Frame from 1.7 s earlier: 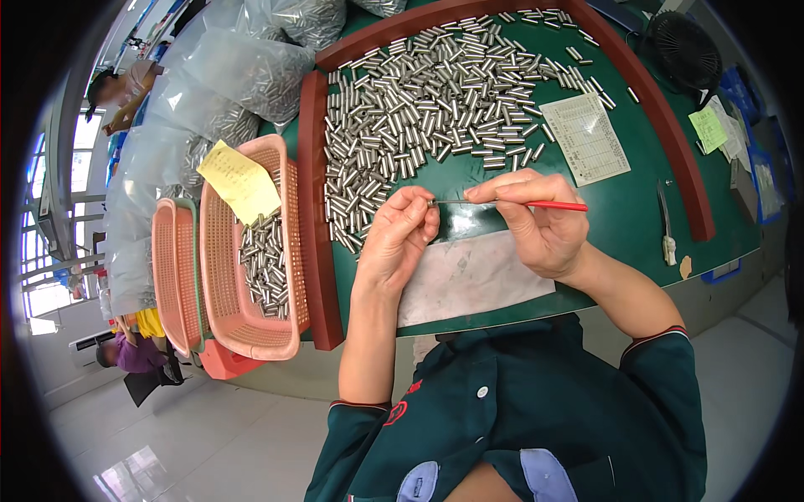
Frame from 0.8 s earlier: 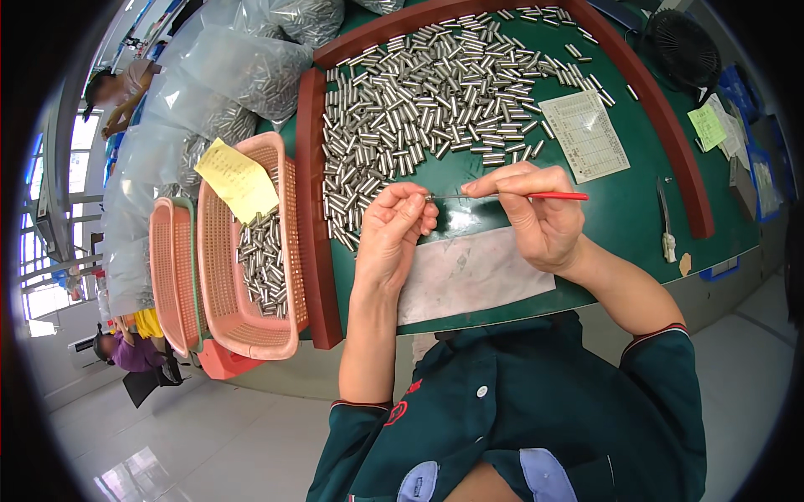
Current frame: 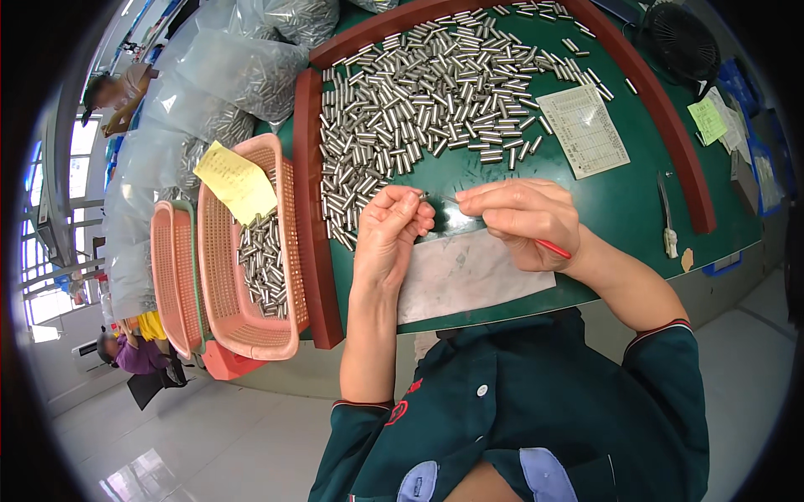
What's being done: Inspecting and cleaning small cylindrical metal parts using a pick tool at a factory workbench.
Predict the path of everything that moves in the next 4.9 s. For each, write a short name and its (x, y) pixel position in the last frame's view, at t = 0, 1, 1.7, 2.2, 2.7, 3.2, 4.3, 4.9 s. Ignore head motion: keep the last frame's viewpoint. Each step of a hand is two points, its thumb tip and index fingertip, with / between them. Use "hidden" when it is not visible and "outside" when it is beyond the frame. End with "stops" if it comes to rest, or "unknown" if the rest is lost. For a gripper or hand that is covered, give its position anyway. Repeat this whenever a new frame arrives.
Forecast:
red-handled metal pick tool: (499, 222) (499, 218) (493, 224) (513, 193) (504, 182) (517, 194) (490, 234) (513, 187)
right hand: (480, 222)/(485, 218) (479, 219)/(485, 212) (473, 226)/(476, 222) (487, 195)/(494, 188) (485, 186)/(485, 182) (490, 191)/(506, 184) (466, 233)/(473, 230) (495, 190)/(505, 179)

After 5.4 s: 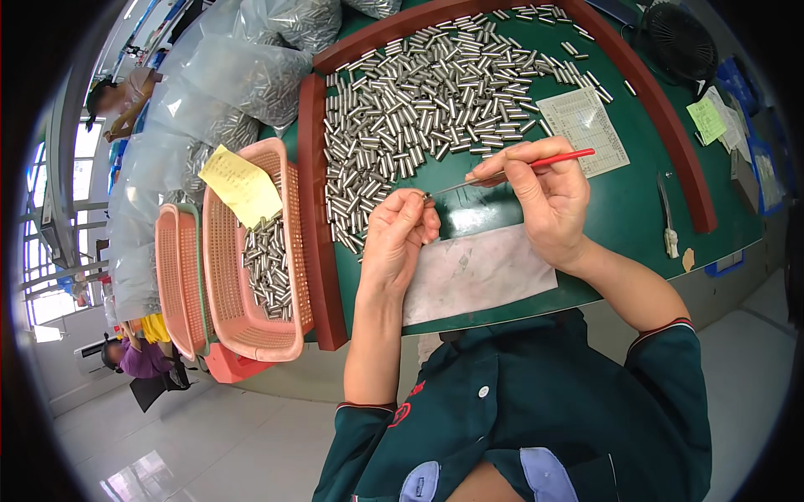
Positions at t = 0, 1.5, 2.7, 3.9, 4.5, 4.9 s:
red-handled metal pick tool: (513, 169) (477, 202) (483, 228) (478, 230) (476, 246) (473, 247)
small hollow metal cylinder: (425, 198) (421, 204) (386, 280) hidden hidden hidden
left hand: (406, 193)/(423, 202) (419, 209)/(421, 199) (374, 279)/(383, 277) (337, 319)/(352, 344) (321, 239)/(317, 237) (414, 174)/(402, 172)
right hand: (507, 165)/(508, 158) (463, 211)/(471, 207) (463, 239)/(463, 234) (461, 237)/(464, 233) (457, 253)/(463, 248) (453, 257)/(460, 252)

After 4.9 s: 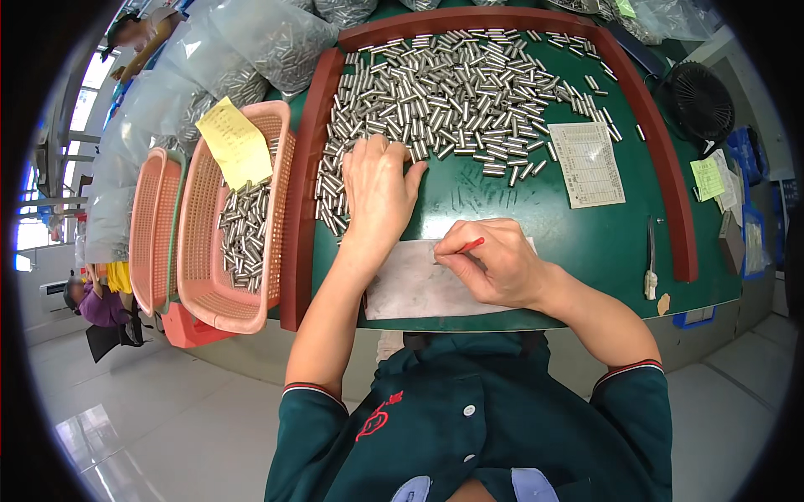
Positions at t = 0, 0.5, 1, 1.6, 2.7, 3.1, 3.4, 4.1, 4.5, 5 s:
red-handled metal pick tool: (460, 251) (537, 209) (510, 217) (467, 246) (496, 236) (488, 239) (484, 237) (489, 254) (484, 256) (471, 256)
small hollow metal cylinder: hidden (426, 200) (441, 213) (428, 202) (419, 203) (422, 204) (426, 205) (414, 199) (420, 202) (421, 203)
left hand: (413, 168)/(402, 164) (420, 207)/(415, 198) (434, 221)/(436, 211) (426, 214)/(426, 201) (416, 212)/(412, 202) (420, 215)/(416, 205) (423, 216)/(419, 205) (401, 201)/(410, 193) (405, 204)/(417, 199) (415, 212)/(418, 203)
right hand: (438, 257)/(446, 254) (503, 204)/(509, 194) (477, 212)/(487, 205) (453, 245)/(451, 232) (457, 234)/(474, 224) (453, 238)/(469, 228) (454, 239)/(462, 226) (459, 256)/(465, 239) (459, 257)/(460, 238) (451, 253)/(451, 237)

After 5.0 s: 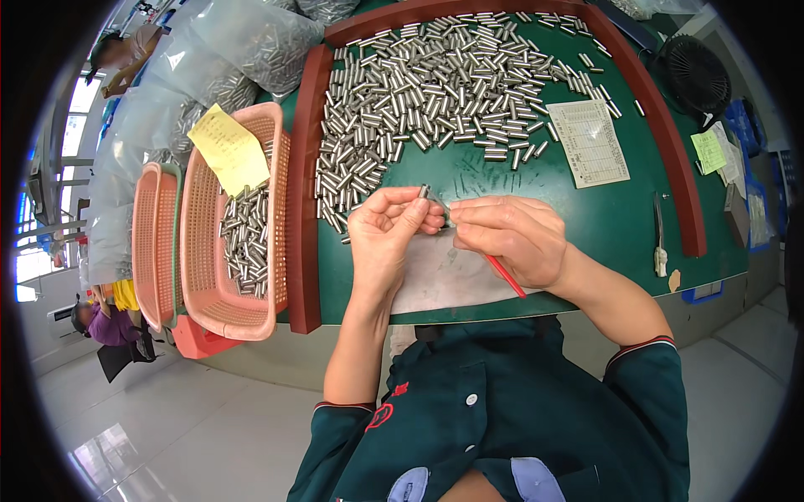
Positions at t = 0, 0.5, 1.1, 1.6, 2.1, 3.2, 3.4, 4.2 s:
red-handled metal pick tool: (479, 243) (469, 236) (481, 218) (517, 225) (498, 239) (506, 233) (497, 235) (482, 232)
small hollow metal cylinder: (423, 193) (413, 191) (407, 187) (429, 197) (434, 201) (413, 193) (416, 197) (420, 201)
left hand: (418, 202)/(420, 193) (410, 197)/(411, 191) (405, 195)/(404, 186) (422, 203)/(428, 196) (428, 206)/(432, 197) (413, 201)/(409, 183) (420, 204)/(414, 192) (422, 206)/(416, 198)
right hand: (458, 242)/(458, 225) (459, 247)/(457, 228) (466, 217)/(479, 218) (498, 227)/(513, 215) (478, 234)/(488, 242) (481, 244)/(485, 236) (479, 250)/(479, 241) (466, 240)/(462, 230)

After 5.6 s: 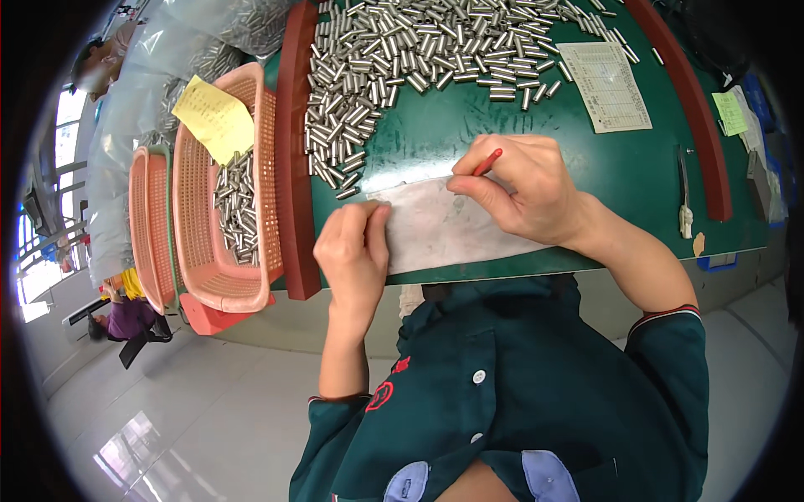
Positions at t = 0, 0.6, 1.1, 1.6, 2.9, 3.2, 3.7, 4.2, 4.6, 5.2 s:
red-handled metal pick tool: (477, 172) (487, 176) (487, 171) (489, 169) (489, 170) (488, 172) (506, 136) (504, 136) (479, 159) (485, 155)
small hollow metal cylinder: hidden (373, 198) (375, 204) (364, 206) (363, 199) (361, 200) (370, 213) (383, 204) (399, 205) (401, 201)
left hand: (375, 212)/(372, 209) (361, 203)/(373, 190) (366, 204)/(374, 196) (354, 207)/(363, 197) (343, 196)/(372, 199) (341, 195)/(372, 199) (351, 195)/(376, 229) (363, 185)/(388, 224) (374, 183)/(398, 229) (377, 182)/(402, 227)
right hand: (451, 185)/(468, 181) (460, 184)/(475, 183) (462, 176)/(471, 172) (463, 175)/(473, 169) (462, 175)/(474, 172) (462, 177)/(474, 173) (492, 132)/(506, 118) (490, 132)/(503, 121) (468, 156)/(479, 143) (473, 154)/(483, 141)

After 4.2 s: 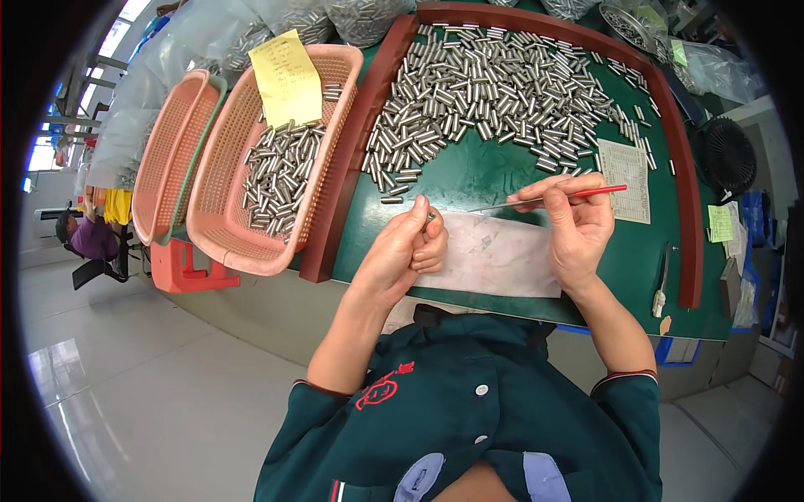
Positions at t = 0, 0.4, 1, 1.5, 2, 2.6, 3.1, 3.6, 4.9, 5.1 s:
red-handled metal pick tool: (553, 197) (529, 208) (535, 207) (531, 216) (558, 202) (570, 188) (579, 178) (571, 192) (658, 162) (660, 164)
small hollow metal cylinder: (428, 218) (442, 224) (444, 222) (441, 220) (437, 225) (433, 224) (462, 208) (463, 208) hidden hidden
left hand: (416, 196)/(427, 237) (427, 198)/(433, 244) (431, 198)/(436, 244) (427, 196)/(440, 239) (427, 197)/(442, 236) (419, 197)/(434, 214) (449, 203)/(455, 207) (450, 205)/(451, 208) (528, 157)/(532, 154) (539, 163)/(540, 157)
right hand: (544, 191)/(556, 186) (523, 203)/(533, 196) (527, 203)/(538, 196) (519, 213)/(530, 206) (543, 196)/(556, 191) (563, 181)/(572, 179) (569, 168)/(574, 166) (552, 183)/(561, 182) (647, 145)/(651, 147) (645, 145)/(651, 149)

